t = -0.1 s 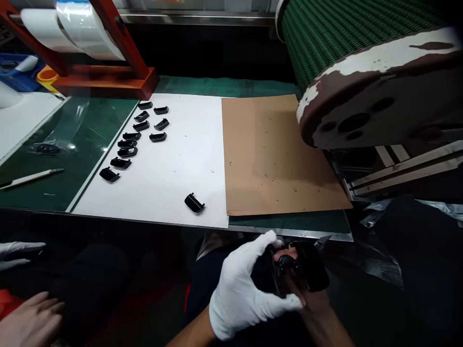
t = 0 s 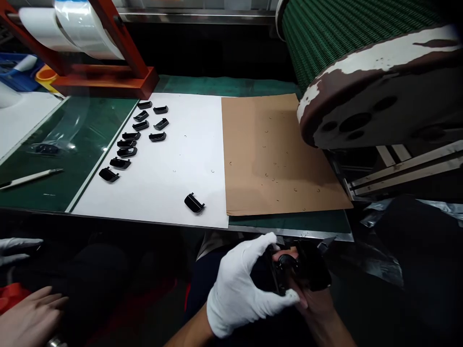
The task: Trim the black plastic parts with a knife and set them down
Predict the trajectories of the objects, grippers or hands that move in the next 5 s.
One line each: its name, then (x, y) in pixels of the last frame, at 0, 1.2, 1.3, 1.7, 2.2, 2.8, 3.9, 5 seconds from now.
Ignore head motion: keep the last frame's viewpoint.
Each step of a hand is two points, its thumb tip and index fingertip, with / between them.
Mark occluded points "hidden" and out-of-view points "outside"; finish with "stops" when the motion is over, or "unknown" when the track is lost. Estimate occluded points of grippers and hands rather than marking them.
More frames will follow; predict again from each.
glossy black plastic part: (265, 272) (244, 208) (243, 193) (237, 195) (242, 189) (239, 185) stops
glossy black plastic part: (313, 264) (306, 239) (304, 246) (288, 246) (289, 246) (293, 247) (291, 253) (280, 262)
cream-handled utility knife: (326, 245) (353, 266) (357, 267) (331, 261) (331, 262) (336, 264) (337, 269) (324, 268)
black plastic sprue: (292, 266) (327, 261) (330, 263) (308, 257) (308, 258) (312, 260) (312, 264) (302, 270)
left hand: (295, 295)/(276, 235) (252, 218)/(249, 195) (249, 205)/(246, 190) (237, 218)/(233, 189) (241, 204)/(247, 191) (241, 211)/(247, 190) (285, 274)/(285, 186) (298, 300)/(304, 235)

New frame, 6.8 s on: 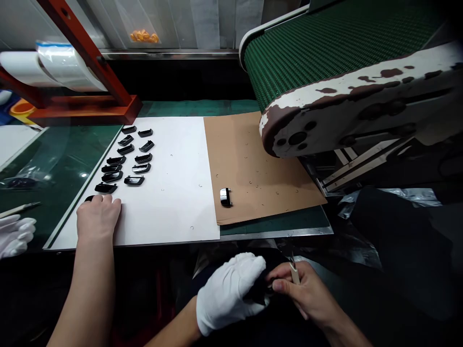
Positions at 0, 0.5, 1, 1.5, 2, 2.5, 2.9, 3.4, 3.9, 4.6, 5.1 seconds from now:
glossy black plastic part: (260, 281) (267, 266) (273, 267) (267, 268) (276, 281) (273, 282) (272, 283) (270, 282) (270, 281) (269, 277) (267, 274)
cream-handled utility knife: (296, 280) (289, 268) (418, 244) hidden hidden hidden hidden hidden hidden hidden hidden
black plastic sprue: (271, 286) (277, 260) hidden hidden hidden hidden hidden hidden hidden hidden hidden
left hand: (266, 299)/(266, 263) (263, 274)/(271, 249) (279, 281)/(278, 244) (285, 291)/(277, 235) (307, 318)/(282, 238) (298, 318)/(286, 239) (297, 321)/(282, 242) (295, 321)/(279, 246) (299, 316)/(281, 246) (297, 307)/(280, 243) (288, 302)/(276, 243)
right hand: (268, 283)/(266, 287) (277, 263)/(272, 267) (384, 228)/(390, 233) (355, 254)/(344, 254) (283, 330)/(301, 287) (280, 343)/(283, 276) (276, 334)/(277, 275) (281, 330)/(279, 275) (281, 329)/(284, 281) (279, 323)/(286, 282) (275, 313)/(289, 291)

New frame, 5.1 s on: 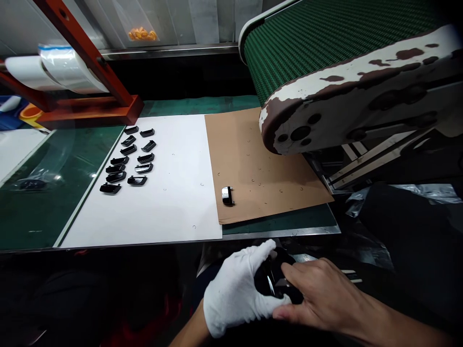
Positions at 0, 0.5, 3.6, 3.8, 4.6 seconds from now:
glossy black plastic part: (269, 276) (263, 270) (263, 259) (264, 263) (267, 272)
cream-handled utility knife: hidden (305, 294) hidden (313, 270) hidden
left hand: (291, 305)/(279, 243) (285, 296)/(261, 230) (291, 297)/(270, 216) (295, 297)/(271, 217) (299, 312)/(276, 224)
right hand: (277, 318)/(293, 293) (269, 308)/(276, 278) unknown

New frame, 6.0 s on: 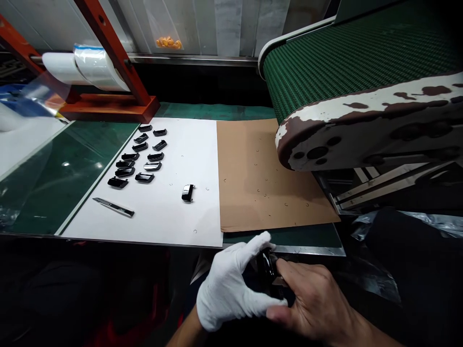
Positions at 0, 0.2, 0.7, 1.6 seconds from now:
glossy black plastic part: (264, 270) (268, 274) (269, 282) (265, 283)
left hand: (291, 313)/(268, 234) (296, 335)/(271, 232) outside/(274, 237) (289, 328)/(277, 240)
right hand: (274, 321)/(279, 288) (273, 333)/(281, 291) (269, 338)/(277, 270) (265, 337)/(276, 260)

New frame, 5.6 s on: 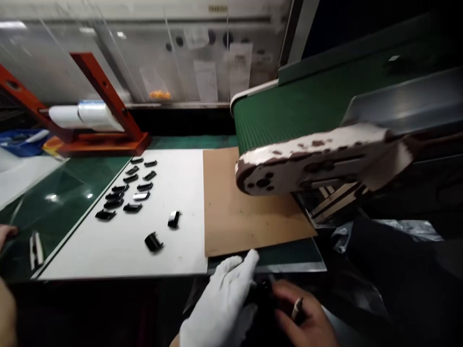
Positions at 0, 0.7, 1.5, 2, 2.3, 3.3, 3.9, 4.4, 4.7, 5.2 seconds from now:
cream-handled utility knife: (297, 307) (291, 292) (297, 270) (297, 267) (296, 267) (293, 270) (293, 272) (291, 273) (291, 288) (294, 295)
glossy black plastic part: (259, 299) (259, 302) (240, 294) (243, 300) (242, 299) (239, 299) (239, 302) (239, 301) (237, 300) (239, 313)
glossy black plastic part: hidden (277, 305) (290, 293) (294, 297) (293, 294) (285, 294) (287, 298) (284, 294) (281, 300) (282, 312)
black plastic sprue: hidden hidden (268, 293) (272, 298) (271, 297) (264, 297) (265, 300) (264, 296) (260, 298) (261, 310)
left hand: (237, 299)/(253, 256) (256, 292)/(267, 255) (263, 346)/(245, 247) outside/(243, 248) outside/(246, 249) (262, 346)/(244, 251) outside/(244, 254) (262, 346)/(245, 255) (258, 334)/(248, 256) outside/(252, 265)
right hand: (266, 315)/(265, 319) (264, 300)/(264, 299) (273, 289)/(271, 292) (276, 288)/(272, 297) (275, 288)/(270, 295) (274, 300)/(265, 293) (273, 295)/(267, 297) (274, 295)/(265, 293) (268, 303)/(259, 297) (273, 314)/(261, 308)

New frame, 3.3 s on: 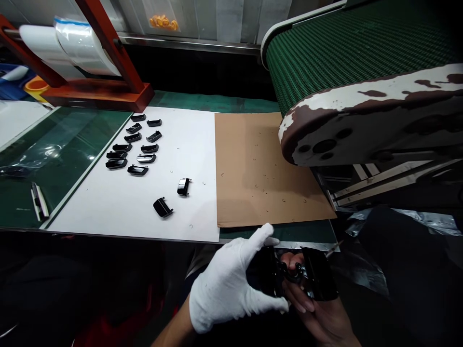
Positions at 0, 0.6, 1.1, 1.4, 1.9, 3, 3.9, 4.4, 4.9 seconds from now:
cream-handled utility knife: (332, 251) (331, 252) (328, 252) (323, 267) (326, 274) (305, 265) (329, 338) (337, 335) (326, 281)
glossy black plastic part: (265, 273) (266, 276) (264, 273) (260, 271) (262, 284) (275, 307) (238, 247) (237, 204) (239, 203)
glossy black plastic part: (320, 274) (321, 277) (317, 273) (309, 277) (311, 288) (311, 299) (283, 298) (288, 300) (285, 261)
black plastic sprue: (292, 273) (293, 275) (290, 271) (283, 271) (284, 283) (290, 294) (285, 274) (288, 271) (300, 283)
left hand: (287, 317)/(271, 224) (290, 326)/(273, 227) (288, 318)/(270, 228) (281, 304)/(273, 229) (277, 319)/(277, 239) outside/(279, 263) (236, 248)/(245, 224) (240, 211)/(239, 195) (245, 223)/(244, 197)
right hand: (308, 278)/(292, 269) (303, 272)/(293, 272) (306, 273)/(290, 268) (295, 278)/(280, 269) (303, 290)/(282, 280) (285, 291)/(277, 305) (293, 300)/(286, 296) (295, 289)/(291, 285) (298, 268)/(293, 289)

